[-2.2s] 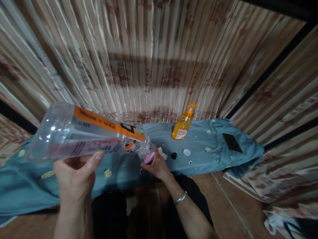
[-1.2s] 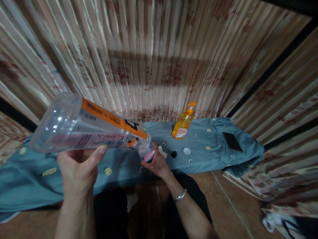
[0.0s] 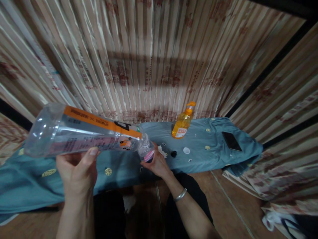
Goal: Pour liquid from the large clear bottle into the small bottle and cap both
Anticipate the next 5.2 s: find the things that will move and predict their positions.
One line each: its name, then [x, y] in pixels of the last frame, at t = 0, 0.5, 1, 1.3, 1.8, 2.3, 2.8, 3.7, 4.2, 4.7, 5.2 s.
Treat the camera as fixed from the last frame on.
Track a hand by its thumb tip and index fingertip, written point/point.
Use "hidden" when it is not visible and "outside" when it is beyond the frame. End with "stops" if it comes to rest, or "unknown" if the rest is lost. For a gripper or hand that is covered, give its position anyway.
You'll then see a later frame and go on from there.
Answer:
large clear bottle with orange label: [82, 133] [82, 133] [84, 131] [84, 130] [86, 127] [88, 125] [88, 123] [91, 123] [92, 120] [97, 116] [101, 113]
left hand: [102, 145]/[84, 152] [103, 147]/[81, 159] [105, 147]/[88, 151] [106, 144]/[91, 144] [106, 142]/[91, 142] [108, 142]/[94, 142] [110, 141]/[91, 138] [112, 141]/[96, 142] [112, 139]/[98, 136] [117, 135]/[102, 129] [119, 133]/[107, 125]

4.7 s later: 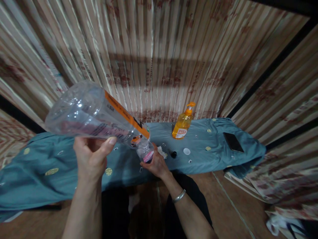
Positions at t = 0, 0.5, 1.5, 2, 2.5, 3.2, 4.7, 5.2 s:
large clear bottle with orange label: [99, 117] [103, 114] [105, 113] [103, 114] [101, 115] [91, 140] [122, 144] [121, 142]
left hand: [118, 135]/[104, 129] [120, 134]/[109, 126] [128, 135]/[113, 126] unknown

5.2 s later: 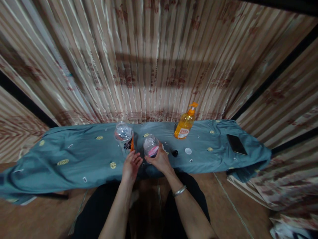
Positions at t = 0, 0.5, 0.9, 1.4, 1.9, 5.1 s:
small clear bottle with pink label: [152, 147] [158, 142] [157, 142] [158, 143] [159, 144] [159, 146]
right hand: [146, 157]/[156, 140] [152, 150]/[161, 139] [155, 151]/[163, 137] [167, 152]/[176, 137] [179, 158]/[180, 148] unknown

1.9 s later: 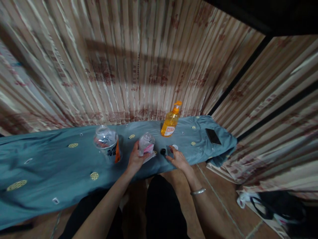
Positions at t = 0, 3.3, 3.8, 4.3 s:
small black bottle cap: [163, 151] hidden [148, 135] [147, 134]

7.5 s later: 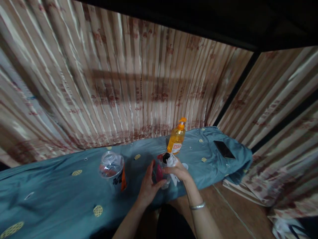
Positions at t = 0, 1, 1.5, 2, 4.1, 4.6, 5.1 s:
small black bottle cap: [166, 157] [168, 158] [168, 162] [165, 162] [167, 162] [165, 160] [155, 156]
white tissue: [172, 166] [174, 167] [176, 170] [157, 159] [172, 162] [168, 167] [166, 181]
left hand: [164, 180]/[156, 162] [169, 179]/[162, 162] [172, 180]/[161, 163] [170, 181]/[163, 166] [167, 182]/[164, 170] [166, 179]/[162, 172] [159, 177]/[154, 168]
right hand: [161, 169]/[161, 158] [172, 149]/[161, 156] [170, 152]/[163, 160] [154, 152]/[150, 156] [170, 169]/[170, 158] [168, 172]/[171, 157] [163, 160]/[156, 169]

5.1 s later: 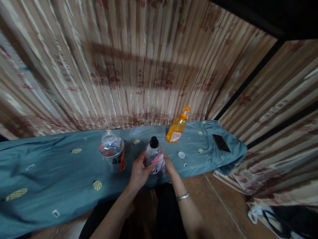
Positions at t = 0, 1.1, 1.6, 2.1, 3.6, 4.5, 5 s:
small black bottle cap: [154, 141] [157, 145] [156, 148] [158, 146] [156, 144] [160, 145] [156, 144]
white tissue: [163, 165] [163, 165] [149, 152] [163, 160] [163, 154] [166, 152] [160, 159]
left hand: [157, 161]/[152, 153] [156, 162]/[152, 153] [156, 166]/[152, 155] [155, 166]/[149, 149] [159, 162]/[152, 148] [158, 164]/[151, 149] [157, 167]/[150, 148]
right hand: [162, 146]/[154, 154] [162, 164]/[164, 155] [156, 135]/[148, 149] [159, 150]/[154, 156] [157, 159]/[162, 147] [169, 148]/[161, 142] [164, 158]/[165, 147]

